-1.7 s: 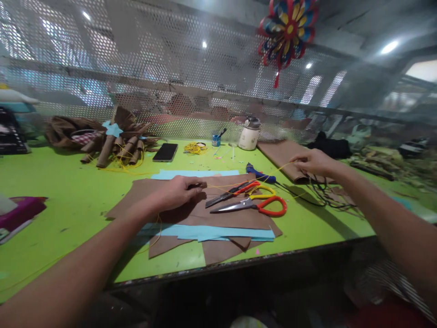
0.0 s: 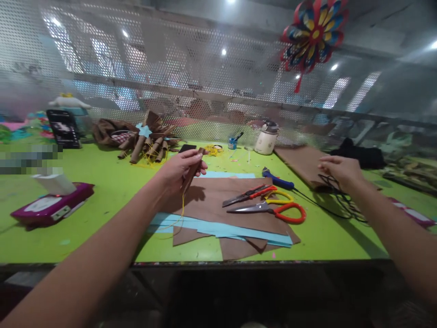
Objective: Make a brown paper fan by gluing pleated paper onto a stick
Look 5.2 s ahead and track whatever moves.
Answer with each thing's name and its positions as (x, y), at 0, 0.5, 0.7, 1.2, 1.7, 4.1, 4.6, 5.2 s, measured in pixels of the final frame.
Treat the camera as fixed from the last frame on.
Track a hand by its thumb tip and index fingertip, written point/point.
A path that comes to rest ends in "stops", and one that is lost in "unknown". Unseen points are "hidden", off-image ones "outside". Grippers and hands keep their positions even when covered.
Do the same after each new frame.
folded pleated brown paper: (194, 168) (216, 166) (217, 163) (217, 171) (230, 170) (228, 178) (226, 188) (235, 187)
yellow string: (184, 200) (235, 180) (233, 174) (184, 207) (188, 210) (272, 201) (225, 189) (235, 186)
left hand: (204, 158)/(207, 156) (221, 172)/(222, 167) (219, 168)/(219, 163) (222, 178)/(221, 166) (217, 172)/(219, 188) (234, 158)/(238, 153) (213, 183)/(213, 177) (244, 182)/(241, 186)

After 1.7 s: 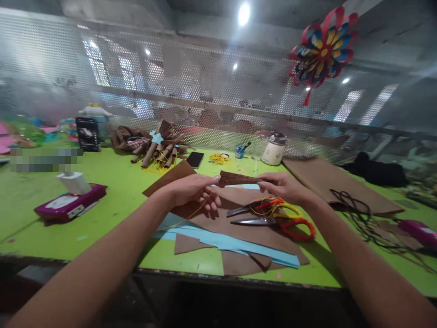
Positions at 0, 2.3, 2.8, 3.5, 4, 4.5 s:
folded pleated brown paper: (236, 179) (233, 187) (231, 197) (240, 196) (240, 199) (239, 182)
yellow string: (191, 217) (278, 214) (230, 197) (240, 195) (249, 193) (255, 191)
left hand: (222, 180)/(223, 196) (239, 167)/(244, 163) (218, 191)/(218, 185) (249, 191)/(246, 195) (236, 205)/(241, 209) (239, 190)/(239, 195)
right hand: (259, 184)/(254, 187) (253, 191)/(249, 193) (239, 205)/(234, 207) (240, 205)/(232, 202) (249, 190)/(246, 196) (251, 166)/(251, 172)

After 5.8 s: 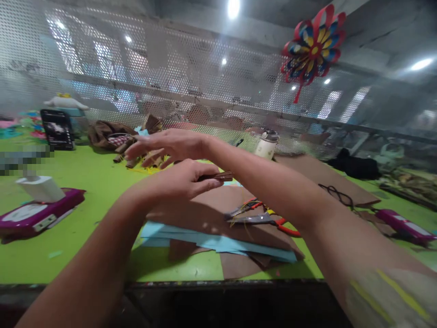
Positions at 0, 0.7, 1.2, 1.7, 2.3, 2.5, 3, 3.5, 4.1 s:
folded pleated brown paper: (220, 177) (212, 166) (216, 189) (216, 184) (215, 189) stops
yellow string: (236, 210) (234, 196) (248, 193) (234, 192) (245, 193) (247, 193) (245, 192) (247, 191) (244, 192)
large red-handled scissors: (272, 220) (272, 220) (272, 220) (272, 220) (274, 219) (273, 218) (294, 227) (333, 219) (322, 224)
yellow-handled scissors: (270, 211) (270, 211) (270, 211) (277, 208) (286, 204) (284, 202) (306, 215) (328, 209) (323, 217)
slim orange-red scissors: (247, 207) (247, 207) (247, 207) (250, 205) (284, 209) (279, 212) (299, 217) (339, 220) (352, 241)
left hand: (218, 184)/(221, 185) (214, 174)/(210, 180) (220, 194)/(215, 197) (220, 190)/(215, 192) (223, 196)/(217, 195) (223, 195)/(218, 194) (221, 195)/(217, 196) (221, 195)/(216, 196) (223, 198)/(215, 199)
right hand: (140, 146)/(130, 164) (237, 180)/(222, 201) (286, 169)/(283, 170) (263, 205)/(254, 205) (303, 214)/(292, 208) (298, 219)/(289, 216) (324, 232)/(317, 228) (336, 225)/(331, 220) (332, 235)/(336, 232)

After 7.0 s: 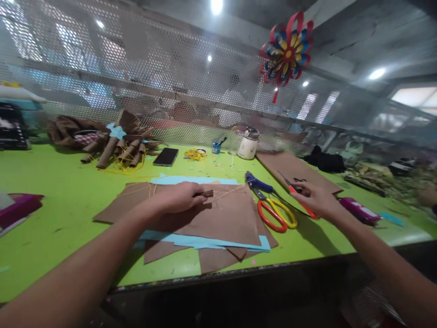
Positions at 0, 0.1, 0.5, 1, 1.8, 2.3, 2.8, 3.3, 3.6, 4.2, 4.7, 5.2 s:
folded pleated brown paper: (206, 194) (206, 197) (202, 188) (196, 185) (199, 189) (213, 193) (215, 199) (219, 195) (218, 195) (216, 195) (213, 197) (213, 197)
yellow string: (229, 191) (228, 193) (224, 192) (220, 187) (225, 190) (229, 194) (218, 200) (221, 196) (220, 195) (229, 190) (238, 204) (238, 204)
slim orange-red scissors: (296, 193) (288, 184) (271, 175) stops
left hand: (208, 200)/(206, 202) (208, 201)/(205, 204) (205, 194)/(203, 196) (201, 190)/(197, 193) (201, 190)/(195, 196) (213, 198)/(217, 199) (217, 203)/(223, 200) (223, 201)/(232, 198) (218, 205)/(224, 200) (215, 200)/(213, 202) stops
right hand: (292, 193)/(292, 187) (283, 181)/(285, 178) (243, 196)/(239, 188) (219, 248)/(207, 221) (225, 236)/(216, 225) (236, 185)/(235, 190) (221, 203)/(211, 201) (221, 198)/(212, 195) (222, 198)/(219, 202) (232, 196)/(227, 187) (246, 257)/(249, 261) (252, 254)/(251, 260)

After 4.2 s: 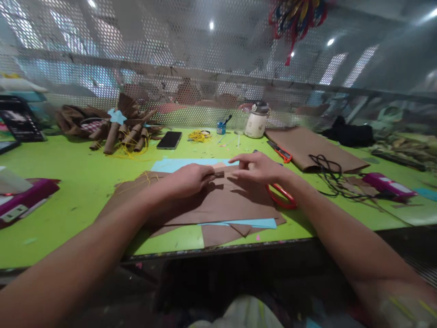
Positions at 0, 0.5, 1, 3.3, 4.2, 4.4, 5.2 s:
folded pleated brown paper: (217, 175) (215, 178) (215, 177) (208, 168) (215, 175) (217, 174) (212, 188)
yellow string: (231, 169) (241, 183) (240, 183) (231, 174) (235, 178) (235, 179) (226, 178)
small brown paper sheet: (218, 235) (218, 235) (218, 235) (295, 109) (229, 197) (230, 197) (224, 196)
left hand: (215, 180)/(215, 182) (216, 180)/(214, 182) (217, 180)/(214, 182) (209, 172)/(206, 180) (214, 181)/(218, 182) (214, 180)/(221, 180) (211, 191)/(209, 197)
right hand: (233, 175)/(228, 167) (245, 234)/(248, 238) (253, 231)/(252, 237) (269, 207)/(260, 198) (255, 208)/(251, 214) (257, 206)/(253, 212) (245, 191)/(239, 201)

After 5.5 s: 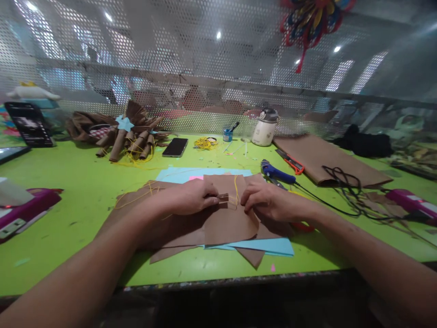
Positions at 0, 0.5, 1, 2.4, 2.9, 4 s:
folded pleated brown paper: (222, 198) (211, 190) (211, 180) (216, 177) (216, 188) (211, 195)
small brown paper sheet: (231, 211) (234, 211) (233, 212) (226, 206) (234, 222) (230, 225)
left hand: (222, 202)/(217, 208) (210, 192)/(208, 194) (210, 184)/(212, 184) (217, 179)/(218, 181) (213, 187)/(214, 187) (208, 197)/(204, 197)
right hand: (256, 207)/(249, 218) (259, 216)/(249, 219) (260, 227)/(247, 224) (246, 223)/(236, 225) (255, 219)/(251, 224) (262, 228)/(257, 239)

